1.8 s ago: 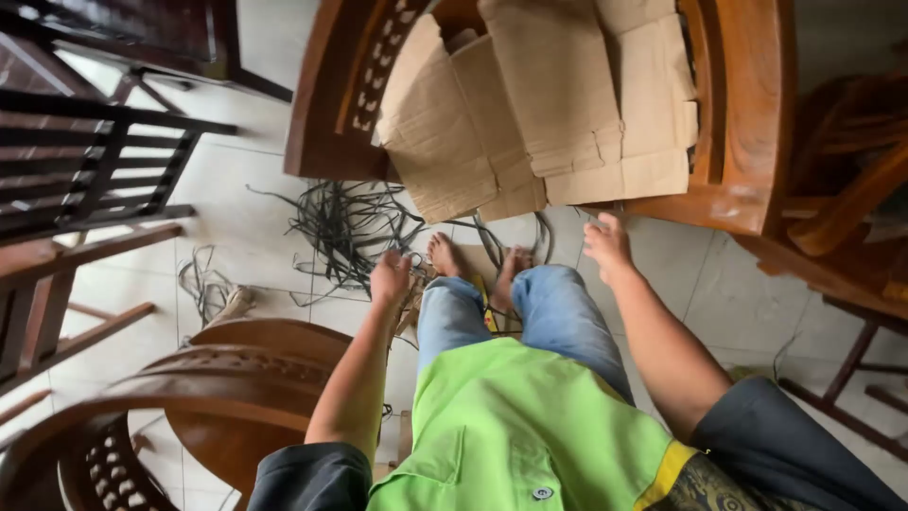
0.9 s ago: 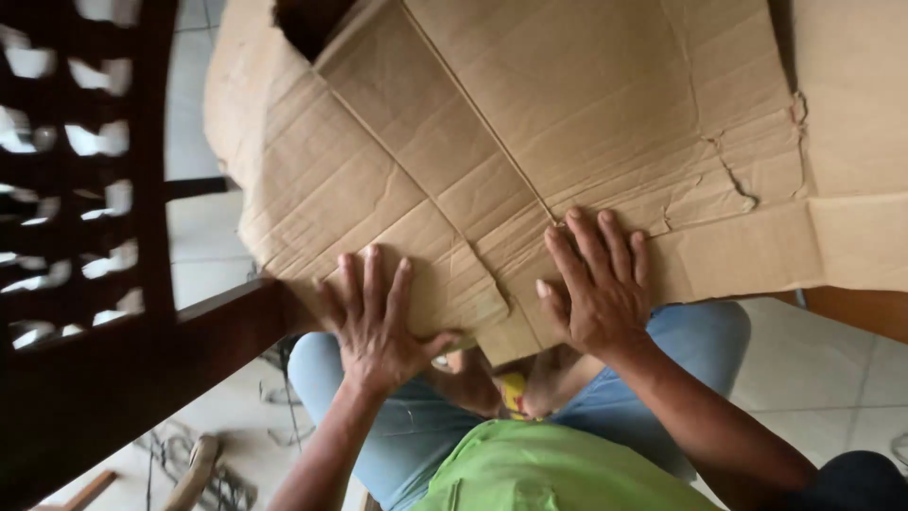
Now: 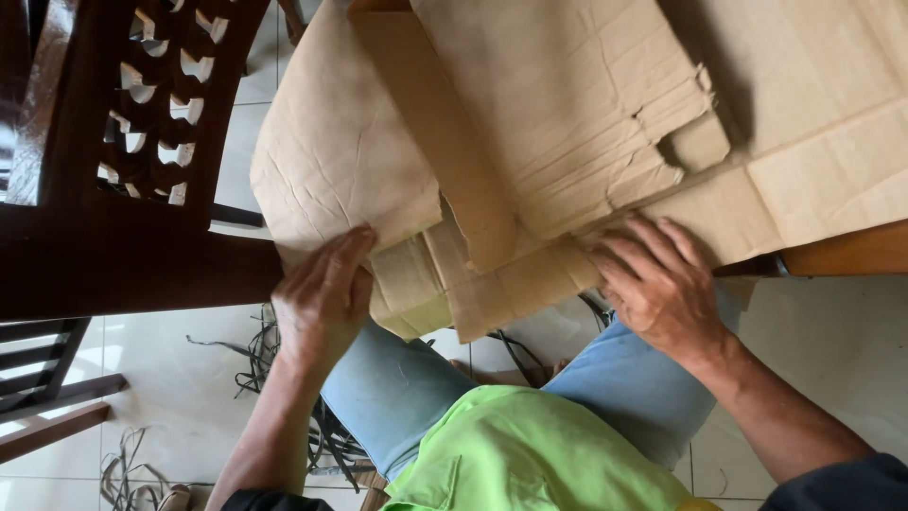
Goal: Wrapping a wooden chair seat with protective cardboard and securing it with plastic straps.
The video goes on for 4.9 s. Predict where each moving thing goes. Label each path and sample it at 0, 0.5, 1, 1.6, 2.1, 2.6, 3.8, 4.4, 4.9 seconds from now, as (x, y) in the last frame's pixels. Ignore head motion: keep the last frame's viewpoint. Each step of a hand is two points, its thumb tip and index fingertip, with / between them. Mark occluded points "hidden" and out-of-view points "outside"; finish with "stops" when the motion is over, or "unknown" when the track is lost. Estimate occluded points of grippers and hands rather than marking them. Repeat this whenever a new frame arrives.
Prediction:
creased cardboard sheet with rounded edge: (468, 121) (426, 124) (422, 139) (412, 157) (401, 174) (440, 187) (507, 106) (493, 105) (496, 137)
large flattened cardboard box with flaps: (724, 192) (654, 196) (669, 204) (647, 264) (615, 278) (543, 297) (534, 256) (534, 256) (521, 240)
left hand: (351, 260)/(370, 240) (307, 204)/(329, 177) (345, 282)/(293, 275) (295, 311)/(297, 326) (289, 295)/(296, 315) (302, 296)/(286, 312) (392, 199)/(374, 192) (354, 167)/(274, 167) (413, 193)/(372, 144)
right hand: (606, 264)/(594, 255) (727, 212)/(778, 164) (712, 278)/(704, 300) (621, 373)/(628, 361) (680, 354)/(688, 332) (744, 342)/(751, 347) (715, 152)/(707, 109) (651, 122)/(686, 60) (599, 165)/(630, 103)

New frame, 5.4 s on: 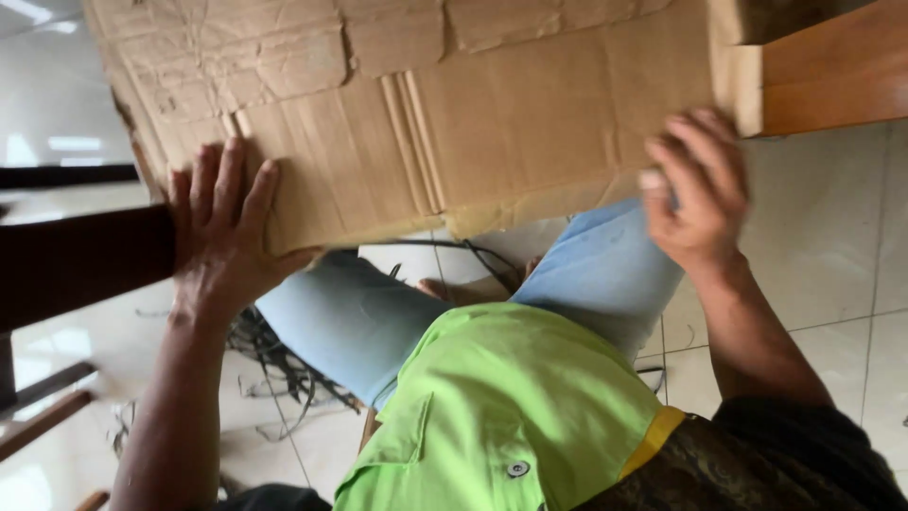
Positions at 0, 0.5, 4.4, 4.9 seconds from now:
carved wooden armchair with curved back: (440, 128) (440, 128) (385, 120) outside
creased cardboard sheet with rounded edge: (369, 35) (369, 35) (302, 43) outside
large flattened cardboard box with flaps: (468, 135) (459, 138) outside hidden
left hand: (326, 252)/(271, 164) (319, 247)/(268, 164) outside unknown
right hand: (651, 175)/(656, 139) (678, 156)/(720, 159) unknown

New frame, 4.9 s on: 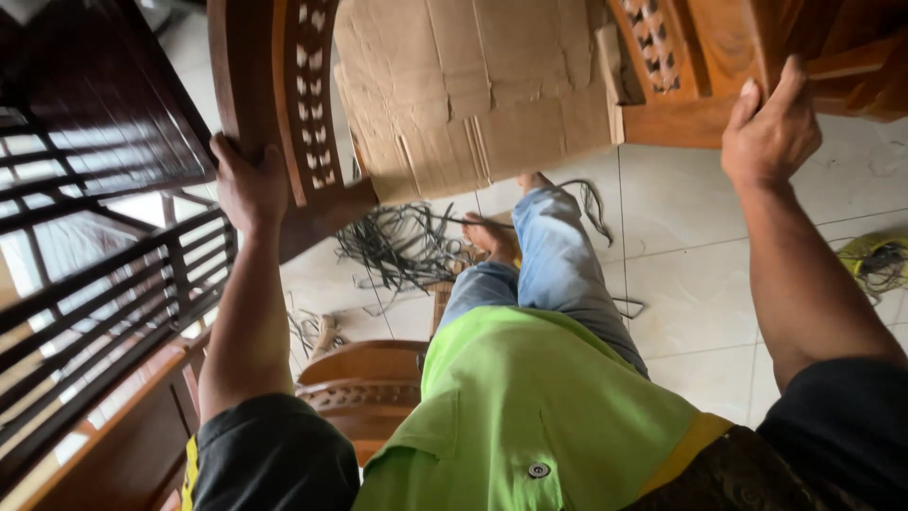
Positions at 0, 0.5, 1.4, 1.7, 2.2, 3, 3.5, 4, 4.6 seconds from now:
carved wooden armchair with curved back: (490, 92) (479, 30) (461, 42) outside outside outside outside outside outside
creased cardboard sheet with rounded edge: (461, 50) outside outside outside outside outside outside outside outside
large flattened cardboard box with flaps: (490, 142) (505, 105) (510, 72) outside outside outside hidden hidden hidden
long black plastic strap: (589, 199) (589, 199) (589, 199) (589, 199) (603, 162) (573, 53) outside outside outside
left hand: (266, 151)/(235, 144) (269, 146)/(238, 162) (271, 150)/(227, 155) outside outside outside outside outside outside
right hand: (757, 80)/(795, 56) (720, 97)/(742, 104) (715, 115)/(730, 97) (791, 47)/(728, 71) (636, 61)/(628, 86) outside outside outside outside

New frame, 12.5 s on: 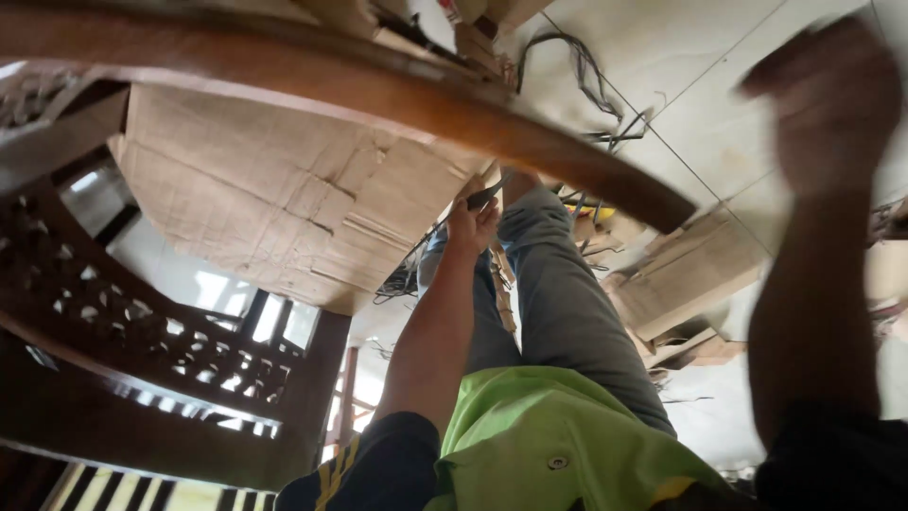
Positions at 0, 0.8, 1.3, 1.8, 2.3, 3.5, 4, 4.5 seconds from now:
carved wooden armchair with curved back: (255, 199) (255, 199) (255, 199) (255, 199) (255, 199) (255, 199) (167, 184) (266, 171)
creased cardboard sheet with rounded edge: (248, 185) (248, 185) (248, 185) (248, 185) (248, 185) (248, 185) (292, 196) (184, 153)
long black plastic strap: (490, 192) (581, 96) outside (553, 14) outside outside (16, 16) (39, 52)
left hand: (462, 199)/(474, 185) (528, 282)/(508, 292) outside/(572, 19) (534, 8)/outside outside outside outside/(1, 26) (18, 102)/(36, 81)
right hand: (802, 42)/(772, 74) (551, 91)/(535, 111) (540, 27)/(525, 63) (493, 38)/(486, 60) (453, 66)/(460, 64) outside outside (127, 60)/outside

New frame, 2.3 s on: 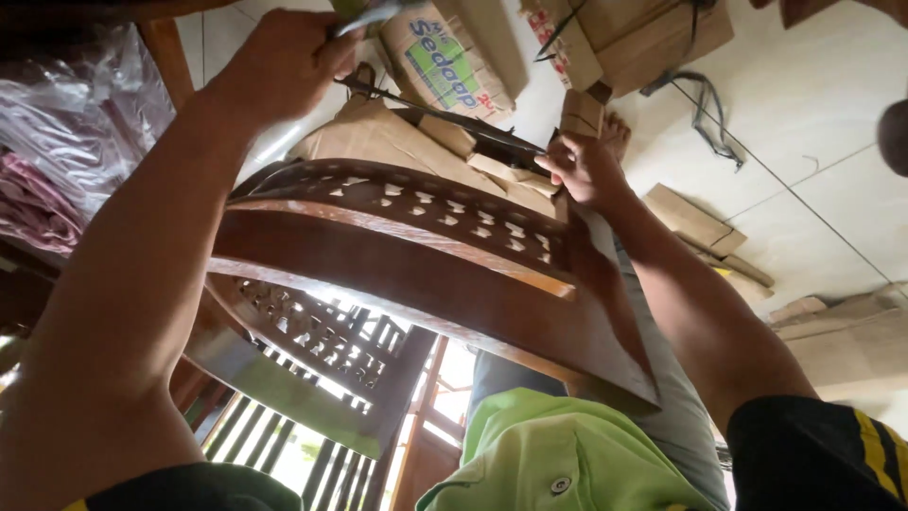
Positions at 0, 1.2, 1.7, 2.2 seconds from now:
carved wooden armchair with curved back: (411, 284) (411, 284) (317, 240) (341, 237)
creased cardboard sheet with rounded edge: (372, 139) (372, 139) (256, 275) (261, 217)
large flattened cardboard box with flaps: (497, 170) (497, 170) (365, 296) (407, 280)
long black plastic strap: (440, 114) (264, 124) (252, 140) (260, 146)
left hand: (360, 31)/(338, 79) (191, 131)/(209, 132) (227, 151)/(244, 139) (246, 173)/(257, 155)
right hand: (541, 165)/(548, 162) (401, 168)/(423, 133) (229, 245)/(192, 215) (301, 224)/(288, 157)

